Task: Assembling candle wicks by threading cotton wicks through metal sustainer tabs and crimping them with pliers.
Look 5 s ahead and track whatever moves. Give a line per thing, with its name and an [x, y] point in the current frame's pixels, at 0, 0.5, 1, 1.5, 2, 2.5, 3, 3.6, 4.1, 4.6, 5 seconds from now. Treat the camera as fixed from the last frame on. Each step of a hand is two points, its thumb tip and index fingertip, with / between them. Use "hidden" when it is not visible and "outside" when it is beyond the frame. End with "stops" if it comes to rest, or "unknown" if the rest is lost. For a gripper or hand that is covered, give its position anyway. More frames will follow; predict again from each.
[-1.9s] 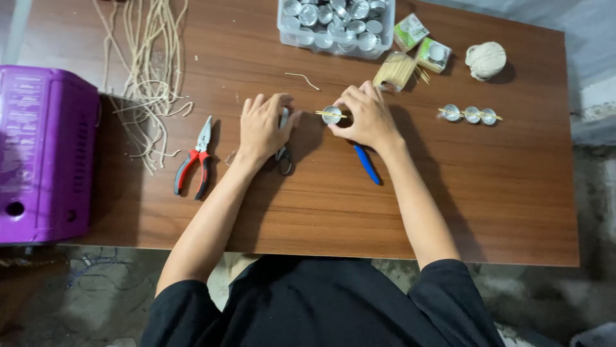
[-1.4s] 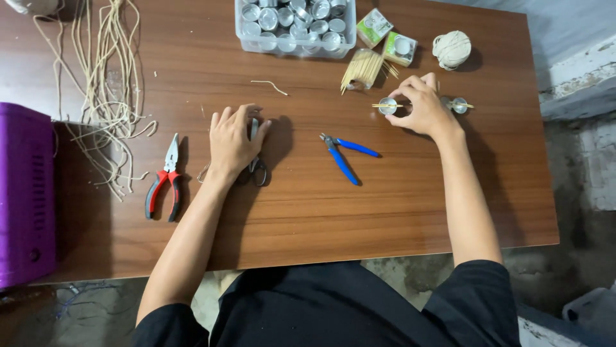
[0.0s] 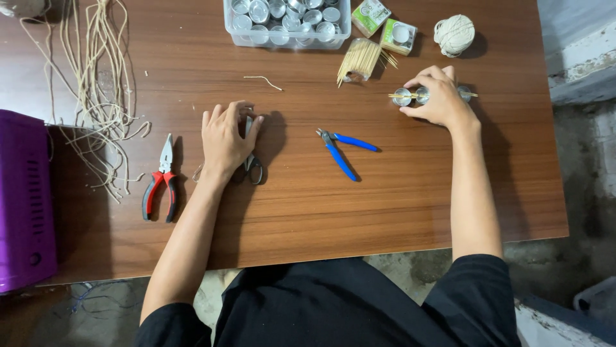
empty metal tealight cup: hidden hidden outside outside [290, 143] stops
blue-handled wire cutters: [343, 147] [343, 147] [343, 147] [343, 147] [343, 147] [343, 147] [343, 147] [343, 147] [342, 142] [318, 142] [321, 147]
small coil of dark wire: [248, 125] [248, 125] hidden hidden hidden [221, 126] [223, 124] [215, 93] [227, 100] [277, 131] [287, 142]
left hand: [260, 119]/[250, 105] [258, 118]/[250, 113] [250, 114]/[244, 112] [245, 107]/[242, 103] [245, 108]/[239, 97] [202, 133]/[199, 124] [223, 126]/[193, 127] [208, 91]/[209, 85] [236, 88]/[226, 74] [291, 131]/[279, 109] [302, 155]/[295, 128]
right hand: [402, 112]/[406, 89] [313, 10]/[318, 2] outside/[297, 4] outside [292, 155]/[284, 136] [310, 148]/[308, 127] [306, 147]/[306, 132] [336, 155]/[345, 122] [344, 160]/[345, 130] [322, 167]/[318, 128] [329, 171]/[321, 136]

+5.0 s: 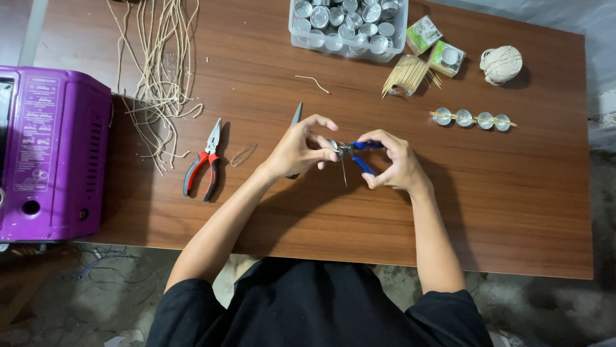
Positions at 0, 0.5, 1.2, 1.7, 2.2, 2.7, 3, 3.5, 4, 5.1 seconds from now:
blue-handled wire cutters: [360, 153] [357, 155] [356, 157] [356, 159] [356, 160] [374, 141] [376, 146] [375, 159] stops
small coil of dark wire: [324, 145] [324, 147] [325, 148] [326, 148] [333, 149] [328, 145] [323, 130] [338, 147] [343, 151] [339, 156]
left hand: [339, 158]/[335, 133] [338, 162]/[335, 136] [338, 163]/[334, 149] [337, 163]/[331, 150] [337, 161]/[331, 146] [333, 154]/[328, 138] [326, 137]/[323, 117] [337, 154]/[337, 126] [337, 149]/[336, 127] [325, 135]/[332, 123]
right hand: [361, 178]/[360, 143] [360, 180]/[356, 147] [357, 179]/[353, 146] [355, 177]/[354, 150] [354, 173]/[346, 149] [372, 158]/[372, 129] [379, 164]/[379, 136] [349, 154]/[353, 130] [354, 148]/[355, 143] [351, 150]/[344, 149]

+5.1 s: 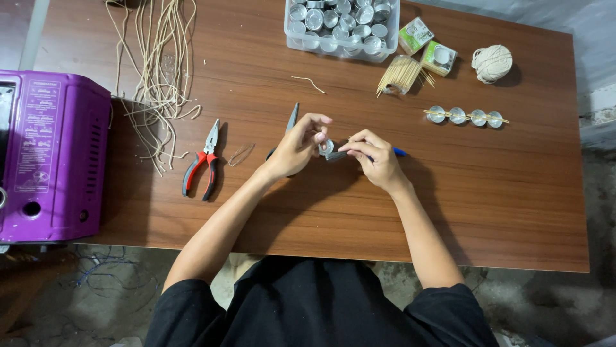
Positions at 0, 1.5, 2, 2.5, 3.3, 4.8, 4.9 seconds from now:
small coil of dark wire: [336, 154] [350, 138] [352, 136] [337, 138] [249, 111] [251, 105] [251, 105]
left hand: [322, 134]/[329, 122] [315, 125]/[306, 113] [339, 148]/[328, 111] [338, 139]/[336, 127] [248, 100]/[245, 86] [292, 128]/[288, 123] [292, 128]/[288, 124]
right hand: [347, 148]/[341, 148] [361, 135]/[355, 131] [363, 135]/[356, 131] [350, 139]/[344, 135] [373, 131]/[376, 120] [383, 84]/[383, 89] [383, 85]/[385, 91]

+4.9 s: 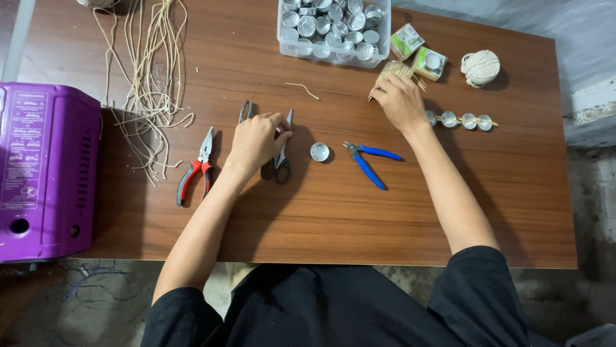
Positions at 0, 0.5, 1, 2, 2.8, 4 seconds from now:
pair of wooden toothpicks: hidden hidden [333, 148] [333, 146] [333, 129] [341, 138]
left hand: [286, 135]/[282, 131] [287, 134]/[284, 126] [332, 155]/[329, 146] [332, 154]/[334, 147] [324, 137]/[322, 130] [334, 144]/[333, 138]
right hand: [376, 91]/[377, 96] [369, 100]/[370, 106] [335, 146]/[335, 136] [332, 144]/[335, 126] [353, 137]/[355, 133] [330, 149]/[333, 146]

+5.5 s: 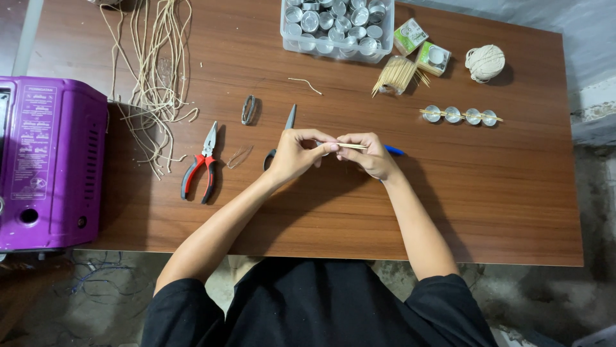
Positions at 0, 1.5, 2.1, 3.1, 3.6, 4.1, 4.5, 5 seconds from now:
pair of wooden toothpicks: [348, 146] [336, 133] [336, 132] [338, 130] [337, 133] [337, 135] stops
left hand: [338, 146]/[338, 138] [333, 137]/[337, 132] [333, 137]/[334, 126] [320, 139]/[337, 125] [323, 139]/[337, 128] [323, 140]/[334, 131] [331, 143]/[336, 138] [333, 141]/[335, 136]
right hand: [338, 149]/[334, 151] [340, 141]/[336, 146] [340, 136]/[334, 136] [343, 134]/[333, 138] [334, 137]/[333, 133] [336, 138]/[337, 137] stops

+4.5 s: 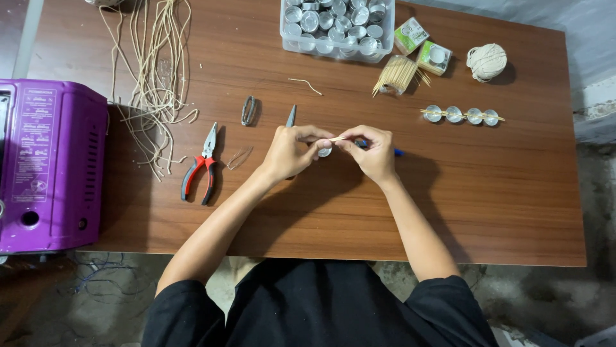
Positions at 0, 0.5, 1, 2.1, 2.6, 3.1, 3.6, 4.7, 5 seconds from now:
left hand: [330, 143]/[336, 138] [333, 141]/[334, 136] [330, 139]/[333, 134] [325, 146]/[329, 144] [327, 140]/[327, 138] [328, 139]/[327, 136] [329, 135]/[327, 136] [332, 155]/[329, 152] [327, 145]/[319, 145]

